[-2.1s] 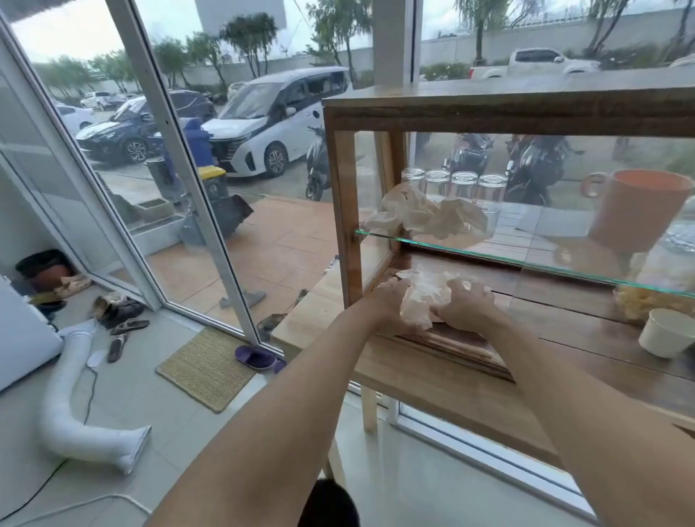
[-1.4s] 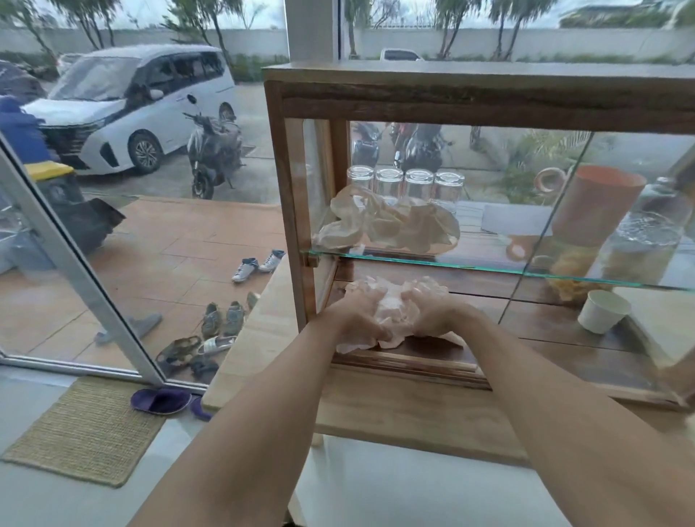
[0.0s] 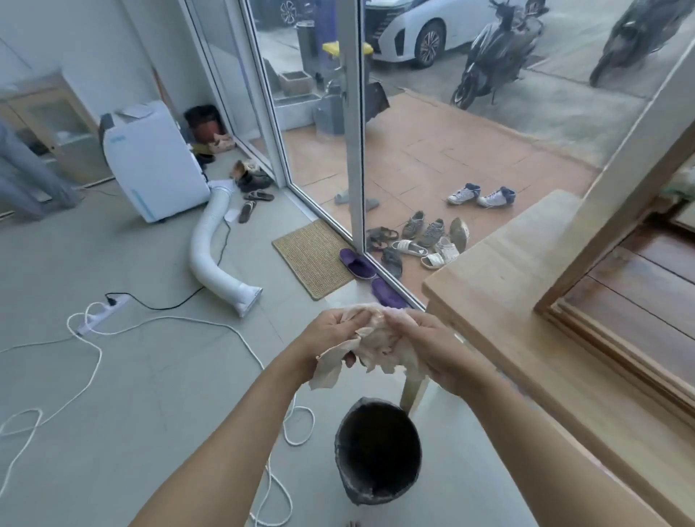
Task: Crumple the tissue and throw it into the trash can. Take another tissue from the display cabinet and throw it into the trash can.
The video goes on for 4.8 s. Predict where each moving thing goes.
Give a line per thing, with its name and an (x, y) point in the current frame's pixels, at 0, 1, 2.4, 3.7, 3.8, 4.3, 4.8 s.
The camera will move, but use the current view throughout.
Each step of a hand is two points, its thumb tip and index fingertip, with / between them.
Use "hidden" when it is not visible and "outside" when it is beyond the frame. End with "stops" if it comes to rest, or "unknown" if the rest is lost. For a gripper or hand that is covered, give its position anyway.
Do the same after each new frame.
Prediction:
white crumpled tissue: (371, 341) (380, 450) hidden hidden hidden (373, 441) (373, 441)
beige-white crumpled tissue: outside outside outside outside outside (524, 277) (344, 360)
left hand: (374, 314)/(374, 338) (365, 425)/(365, 430) (432, 276)/(442, 257) outside outside (528, 269)/(533, 270) (344, 345)/(345, 354)
right hand: (386, 309)/(375, 330) (372, 419)/(377, 426) (499, 280)/(478, 264) outside outside (569, 286)/(561, 265) (357, 360)/(351, 349)

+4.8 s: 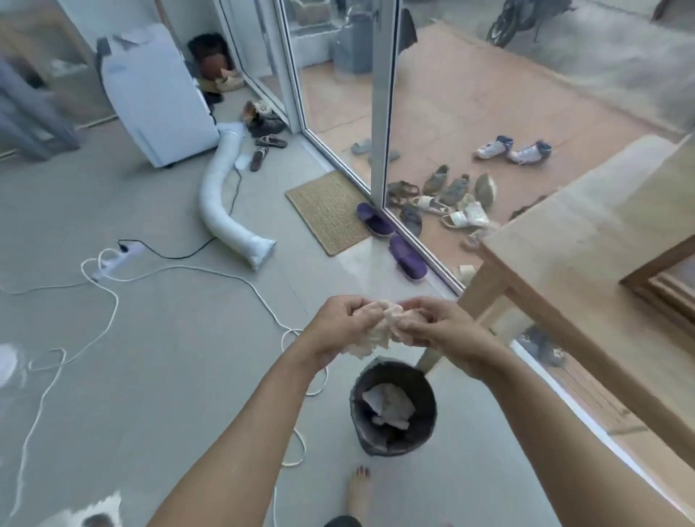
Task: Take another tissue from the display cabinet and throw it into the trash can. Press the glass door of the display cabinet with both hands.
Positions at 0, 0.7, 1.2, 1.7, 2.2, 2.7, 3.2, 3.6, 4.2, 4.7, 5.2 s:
beige-white crumpled tissue: (381, 326) (381, 404) (389, 398) (389, 406) (389, 406) hidden hidden hidden hidden hidden hidden
left hand: (383, 311)/(382, 320) (378, 399)/(379, 406) (383, 394)/(380, 390) (378, 348)/(377, 340) (484, 236)/(485, 213) unknown
right hand: (398, 329)/(392, 315) (386, 403)/(388, 402) (391, 402)/(403, 389) (402, 355)/(405, 342) (558, 270)/(570, 233) unknown

